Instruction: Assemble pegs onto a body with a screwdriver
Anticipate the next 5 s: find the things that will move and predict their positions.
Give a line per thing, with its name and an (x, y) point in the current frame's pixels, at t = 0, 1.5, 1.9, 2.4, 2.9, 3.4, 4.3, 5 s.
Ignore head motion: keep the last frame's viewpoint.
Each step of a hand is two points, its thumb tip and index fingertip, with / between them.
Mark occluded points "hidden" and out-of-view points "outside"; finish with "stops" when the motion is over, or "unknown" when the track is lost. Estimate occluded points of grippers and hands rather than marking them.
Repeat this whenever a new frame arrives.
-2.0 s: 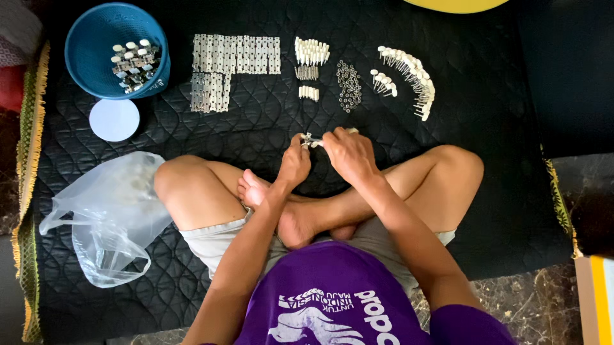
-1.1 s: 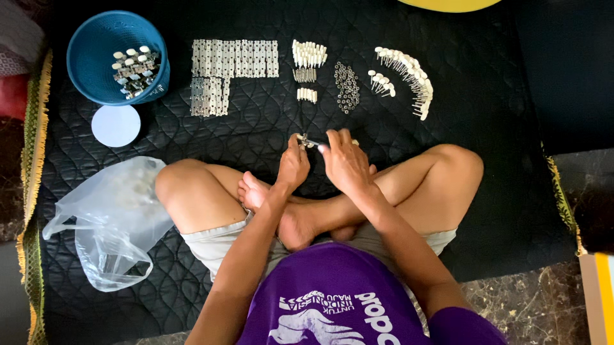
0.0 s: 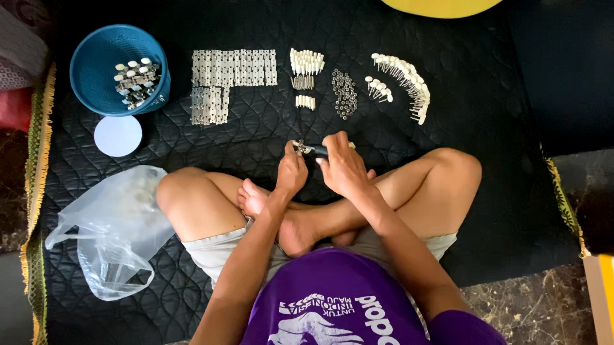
metal tuner base plate: (299, 148) (302, 147) (296, 143) (298, 145) (309, 154) (322, 163) (317, 204) (329, 180)
left hand: (300, 154)/(294, 141) (301, 154)/(294, 138) (294, 151)/(290, 137) (292, 142)/(300, 135) (307, 148)/(313, 142) (318, 145)/(317, 132) (320, 182)/(319, 172) (339, 175)/(341, 158)
right hand: (320, 159)/(327, 149) (320, 163)/(327, 164) (326, 159)/(328, 151) (323, 163)/(325, 153) (317, 147)/(314, 154) (343, 155)/(346, 145) (331, 189)/(326, 186) (338, 165)/(334, 167)

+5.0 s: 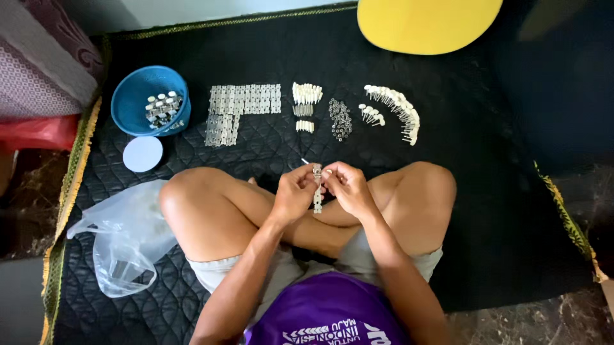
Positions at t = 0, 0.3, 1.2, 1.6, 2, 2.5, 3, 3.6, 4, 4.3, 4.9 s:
metal tuner base plate: (318, 187) (307, 179) (275, 94) (281, 96) (280, 98) (271, 97) (274, 86) (268, 87) (265, 90) (271, 94) (268, 96)
white-knobbed tuning key: hidden hidden hidden hidden (379, 122) (374, 123) (277, 87) (268, 86) (265, 94) (276, 102) (274, 101)
left hand: (326, 182)/(328, 168) (304, 177)/(300, 164) (277, 98)/(278, 90) (283, 103)/(284, 94) (282, 106)/(285, 93) (273, 102)/(278, 92) (269, 92)/(278, 84) (263, 94)/(279, 96) (260, 96)/(272, 97) (261, 96)/(273, 95) (264, 101)/(274, 103)
right hand: (326, 174)/(322, 176) (315, 166)/(312, 167) (310, 130)/(308, 119) (310, 130)/(310, 117) (378, 123)/(385, 120) (373, 123)/(379, 125) (278, 89)/(273, 80) (271, 92)/(263, 88) (268, 94)/(263, 95) (276, 99)/(278, 94) (296, 93)/(293, 95)

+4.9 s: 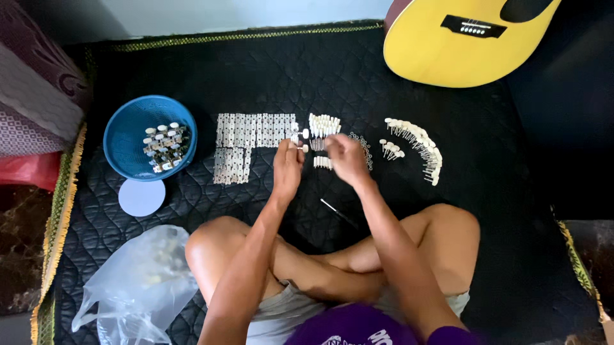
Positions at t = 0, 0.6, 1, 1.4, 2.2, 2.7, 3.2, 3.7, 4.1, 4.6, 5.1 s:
metal tuner base plate: (296, 142) (304, 140) (307, 143) (318, 151) (315, 153) (315, 154) (317, 161) (316, 165) (319, 167) stops
white-knobbed tuning key: (302, 148) (311, 144) (315, 147) (325, 153) (322, 154) (317, 158) (321, 164) (321, 165) (326, 169) (322, 168) hidden
small metal gear: hidden hidden hidden hidden hidden hidden hidden (363, 176) (363, 177) (359, 171) (320, 169)
left hand: (290, 147)/(303, 150) (305, 150)/(309, 139) (310, 151)/(313, 143) (322, 159)/(322, 144) (318, 160)/(308, 147) (320, 163)/(317, 152) (323, 168)/(317, 160) (324, 170)/(317, 161) (327, 174)/(320, 163) (322, 172)/(315, 165) (322, 174)/(316, 167)
right hand: (328, 141)/(322, 141) (331, 171)/(329, 160) (331, 175)/(333, 171) (325, 147)/(326, 144) (323, 146)/(318, 147) (322, 149)/(311, 152) (329, 158)/(324, 156) (363, 178)/(366, 177) (364, 179)/(366, 180) (359, 174)/(360, 172) (319, 168)/(320, 167)

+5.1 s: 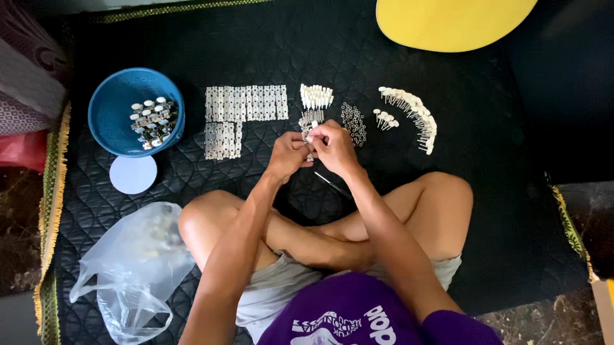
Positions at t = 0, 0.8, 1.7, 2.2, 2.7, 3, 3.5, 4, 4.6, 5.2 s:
black-handled screwdriver: (332, 185) (332, 185) (332, 185) (333, 185) (345, 142) (329, 141) (324, 142) (323, 142) (322, 146) (320, 147)
left hand: (313, 145)/(307, 138) (308, 146)/(304, 138) (311, 150)/(308, 140) (313, 144)/(307, 138) (311, 144)/(304, 139) (309, 145)/(302, 139) (310, 144)/(303, 139) (309, 145)/(302, 139) (300, 142)/(295, 135) (299, 142)/(292, 136)
right hand: (309, 139)/(310, 137) (309, 138)/(308, 136) (310, 140)/(309, 136) (333, 190)/(341, 181) (354, 155)/(351, 149) (338, 150)/(329, 140) (330, 151)/(325, 141) (330, 152)/(324, 142) (326, 154)/(324, 146) (323, 158)/(320, 161)

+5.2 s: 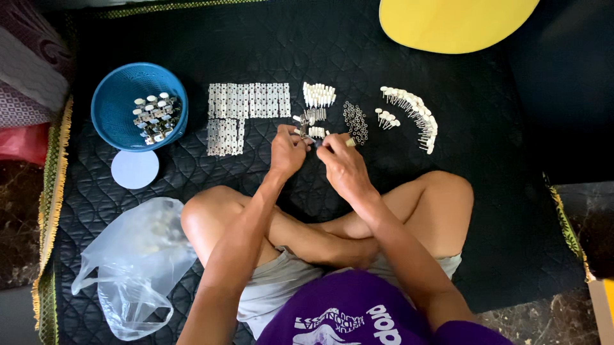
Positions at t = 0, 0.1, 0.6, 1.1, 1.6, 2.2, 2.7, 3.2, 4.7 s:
right hand: (326, 154)/(323, 157) (324, 153)/(323, 158) (326, 156)/(333, 147) (328, 152)/(338, 155) (331, 150)/(336, 138) (333, 151)/(336, 151) (325, 157)/(336, 143) (334, 153)/(338, 145) (332, 154)/(338, 153)

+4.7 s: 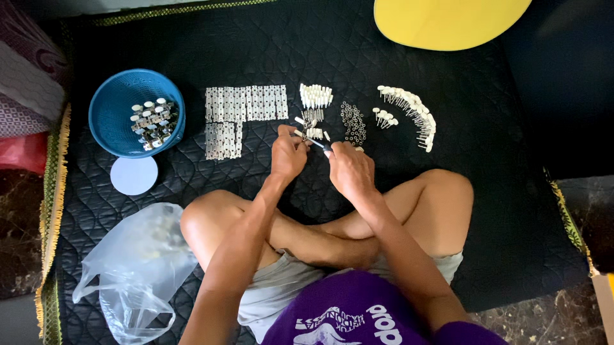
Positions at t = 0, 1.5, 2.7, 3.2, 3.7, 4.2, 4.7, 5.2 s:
black-handled screwdriver: (326, 149) (345, 143) (350, 138) (350, 139) (343, 145) (344, 146) (335, 164) (339, 168)
metal tuner base plate: (305, 136) (317, 142) (322, 154) (321, 153) (316, 147) (319, 150) (307, 134) (308, 129)
white-knobbed tuning key: hidden (322, 143) (330, 155) (330, 154) (323, 148) (325, 150) (314, 131) (316, 129)
left hand: (304, 143)/(296, 131) (327, 149)/(326, 137) (332, 152)/(331, 151) (329, 151)/(330, 150) (322, 140)/(325, 142) (323, 147)/(324, 148) (313, 136)/(312, 128) (312, 135)/(311, 124)
right hand: (330, 154)/(336, 153) (331, 145)/(329, 146) (333, 137)/(332, 140) (334, 137)/(333, 139) (325, 148)/(324, 148) (330, 148)/(330, 152) (335, 174)/(335, 165) (388, 124)/(396, 111)

